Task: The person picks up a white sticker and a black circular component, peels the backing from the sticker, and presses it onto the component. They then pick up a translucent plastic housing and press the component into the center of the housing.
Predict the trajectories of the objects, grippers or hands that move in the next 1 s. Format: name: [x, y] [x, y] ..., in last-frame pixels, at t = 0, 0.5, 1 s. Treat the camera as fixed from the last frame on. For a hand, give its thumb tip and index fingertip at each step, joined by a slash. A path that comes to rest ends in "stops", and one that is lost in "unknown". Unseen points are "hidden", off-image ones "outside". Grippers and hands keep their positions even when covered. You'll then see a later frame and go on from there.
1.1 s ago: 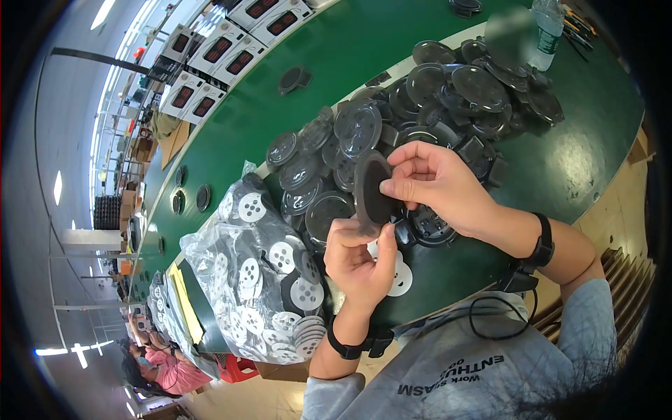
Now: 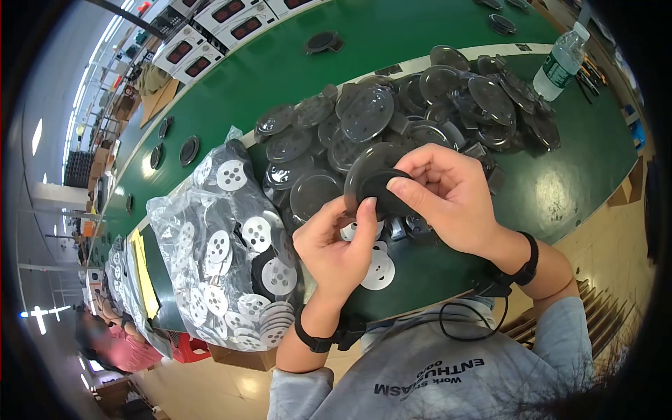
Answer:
right hand: [396, 187]/[397, 178] [399, 200]/[398, 188] [399, 182]/[398, 169]

